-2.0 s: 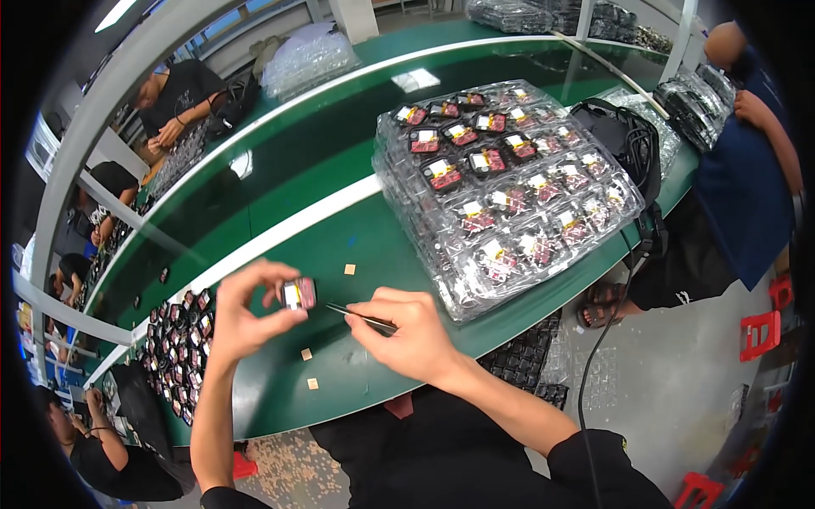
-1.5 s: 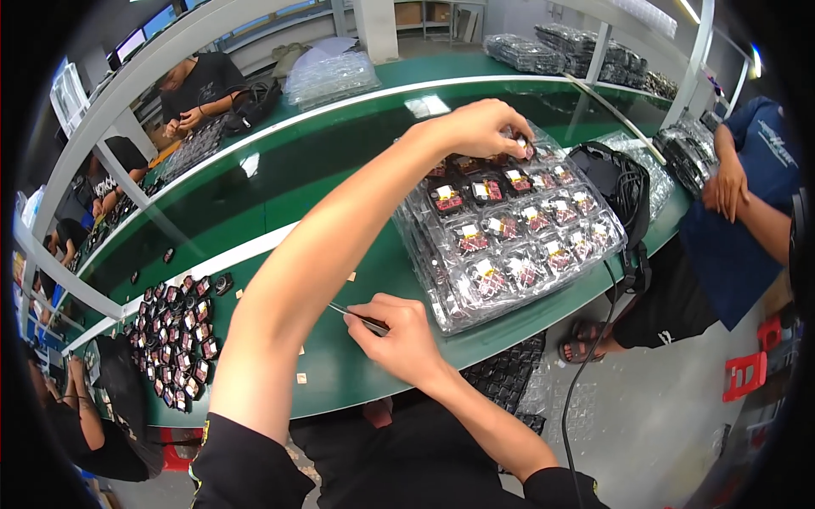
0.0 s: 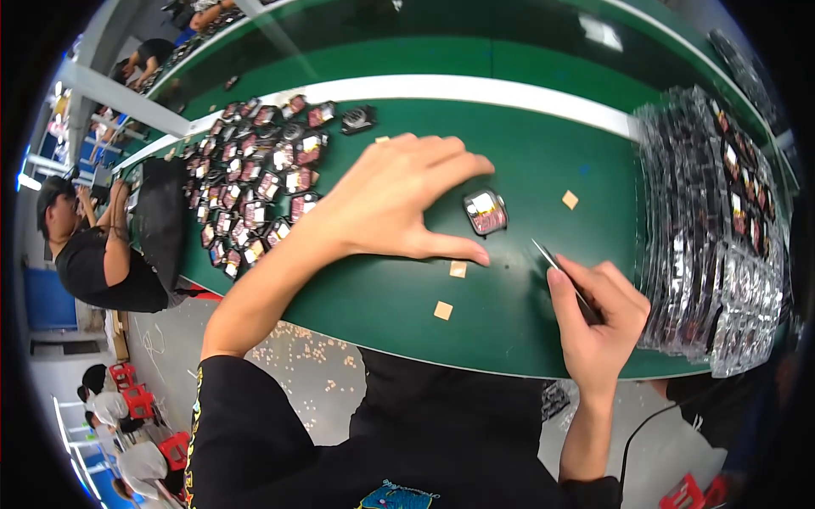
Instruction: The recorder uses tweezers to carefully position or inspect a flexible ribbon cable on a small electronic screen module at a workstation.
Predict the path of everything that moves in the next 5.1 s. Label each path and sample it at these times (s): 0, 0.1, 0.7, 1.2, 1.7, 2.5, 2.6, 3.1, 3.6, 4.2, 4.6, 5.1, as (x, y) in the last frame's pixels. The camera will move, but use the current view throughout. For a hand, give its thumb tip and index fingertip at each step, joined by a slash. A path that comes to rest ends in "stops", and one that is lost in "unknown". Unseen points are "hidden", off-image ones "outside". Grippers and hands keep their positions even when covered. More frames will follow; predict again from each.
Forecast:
metal tweezers: (567, 280) (564, 281) (554, 286) (544, 286) (549, 287) (542, 294) (542, 295) (541, 295) (539, 295) (544, 295) (550, 283) (546, 277)
black module with red circuit board: (484, 213) (485, 212) (496, 262) (494, 264) (497, 263) (486, 271) (486, 271) (485, 272) (483, 271) (481, 272) (481, 260) hidden
left hand: (471, 255)/(483, 171) (462, 249)/(486, 186) (472, 285)/(507, 235) (465, 300)/(499, 239) (470, 299)/(499, 233) (457, 308)/(490, 246) (457, 308)/(491, 247) (459, 311)/(489, 254) (457, 306)/(486, 252) (454, 301)/(489, 250) (460, 286)/(485, 237) (750, 225)/(745, 168)
right hand: (556, 273)/(563, 256) (554, 274)/(563, 256) (547, 283)/(553, 265) (537, 282)/(536, 267) (541, 280)/(542, 262) (531, 289)/(529, 276) (532, 289)/(530, 276) (532, 291)/(528, 277) (531, 290)/(527, 278) (536, 292)/(534, 279) (542, 278)/(544, 268) (537, 273)/(540, 253)

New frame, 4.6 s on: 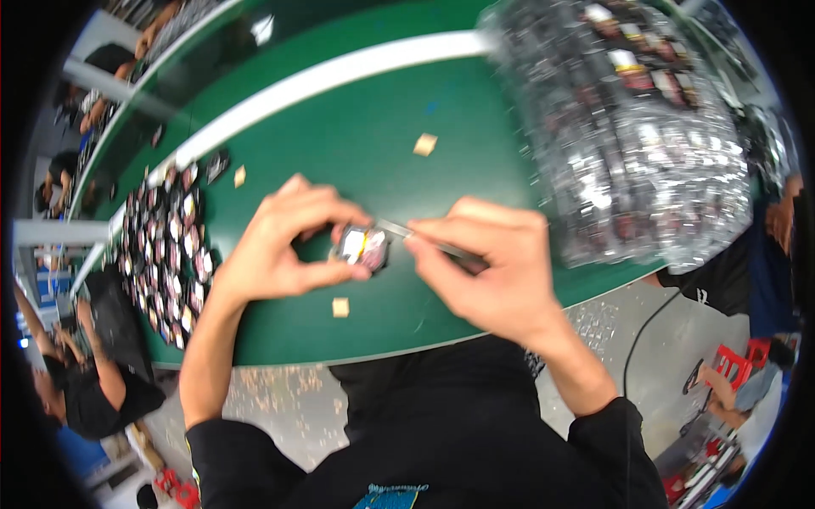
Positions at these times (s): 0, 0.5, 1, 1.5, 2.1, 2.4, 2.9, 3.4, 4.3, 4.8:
metal tweezers: (430, 243) (426, 238) (412, 236) (426, 243) (447, 238) (440, 236) (442, 244) (437, 243) (434, 251) (433, 255)
black module with red circuit board: (363, 247) (700, 65) (669, 31) (676, 34) stops
black module with red circuit board: hidden hidden hidden (238, 51) (311, 149) (363, 205) (379, 242) (378, 241) (371, 249) (371, 251)
left hand: (356, 280)/(358, 224) (641, 75)/(611, 19) (651, 24)/(649, 10) (248, 59)/(253, 51) (303, 173)/(315, 117) (354, 241)/(351, 166) (364, 273)/(376, 216) (363, 283)/(371, 215) (344, 287)/(362, 222) (344, 281)/(364, 226)
right hand: (420, 242)/(415, 232) (413, 239)/(407, 218) (403, 241)/(400, 223) (417, 239)/(414, 223) (432, 235)/(432, 219) (430, 236)/(430, 216) (436, 245)/(432, 230) (433, 242)/(423, 228) (428, 251)/(414, 236) (428, 253)/(412, 240)

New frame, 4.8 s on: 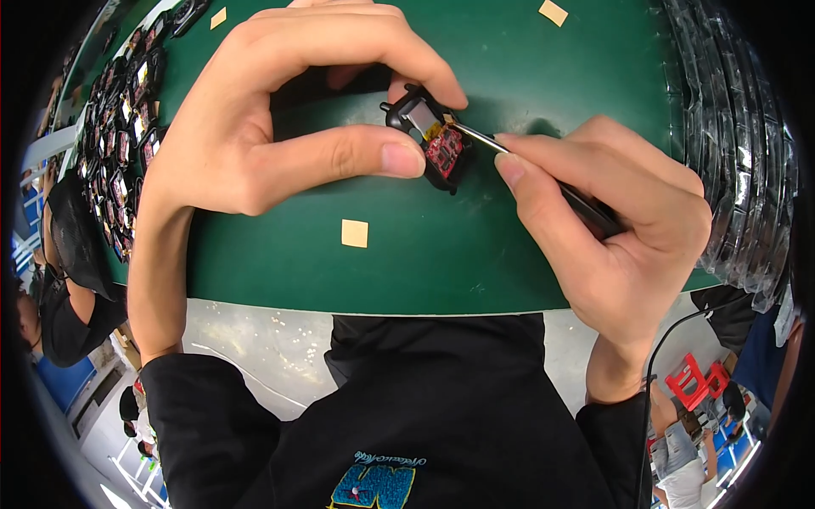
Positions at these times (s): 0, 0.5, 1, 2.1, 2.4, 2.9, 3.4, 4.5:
metal tweezers: (535, 174) (534, 174) (528, 174) (547, 162) (518, 144) (502, 128) (546, 155) (549, 154)
black module with red circuit board: (430, 137) (428, 139) (425, 141) (380, 2) hidden hidden hidden hidden
left hand: (371, 182)/(423, 95) (365, 189)/(415, 98) (362, 192)/(412, 101) (342, 43)/outside unknown
right hand: (522, 167)/(510, 139) (521, 166)/(510, 143) (519, 166)/(507, 144) (528, 153)/(531, 123) (509, 141)/(506, 109) (496, 128)/(494, 101) (532, 147)/(530, 117) (533, 140)/(539, 119)

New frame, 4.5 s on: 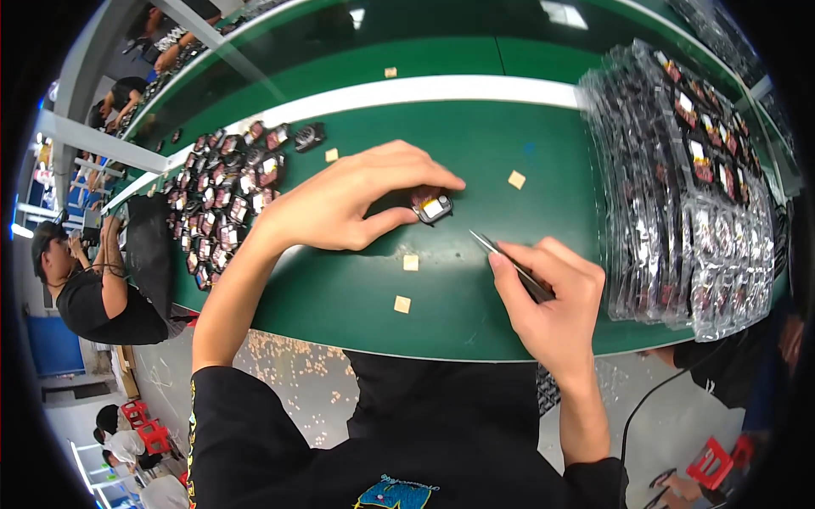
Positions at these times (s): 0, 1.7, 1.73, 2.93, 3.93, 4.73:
metal tweezers: (511, 265) (507, 271) (508, 271) (503, 278) (501, 226) (501, 235)
black module with red circuit board: (433, 206) (454, 251) (454, 251) (447, 259) (409, 212) (757, 128)
left hand: (407, 218)/(453, 178) (437, 286)/(456, 227) (437, 286)/(456, 227) (425, 290)/(448, 240) (412, 222)/(425, 197) (735, 124)/(727, 90)
right hand: (502, 258)/(505, 246) (503, 267)/(498, 247) (502, 267)/(497, 246) (496, 275)/(488, 259) (496, 233)/(495, 229) (496, 237)/(495, 222)

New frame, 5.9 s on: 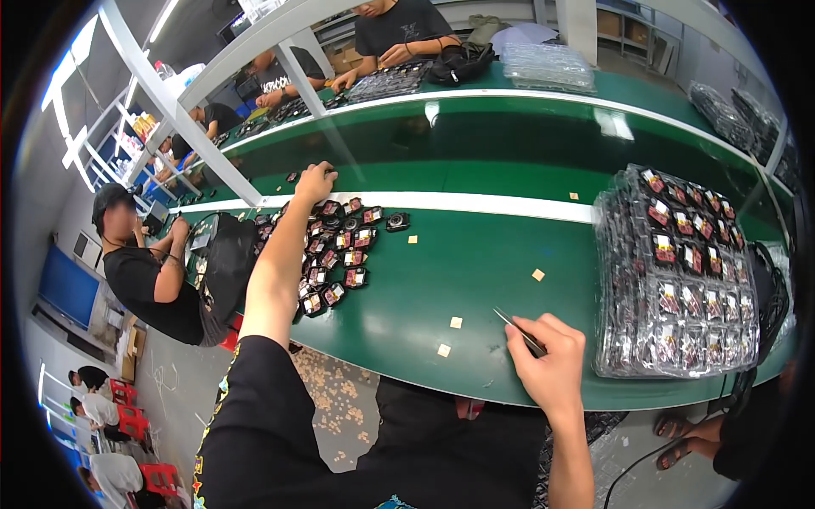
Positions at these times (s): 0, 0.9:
black module with red circuit board: (329, 171) (468, 292)
left hand: (335, 175)/(331, 168) (457, 312)/(473, 277)

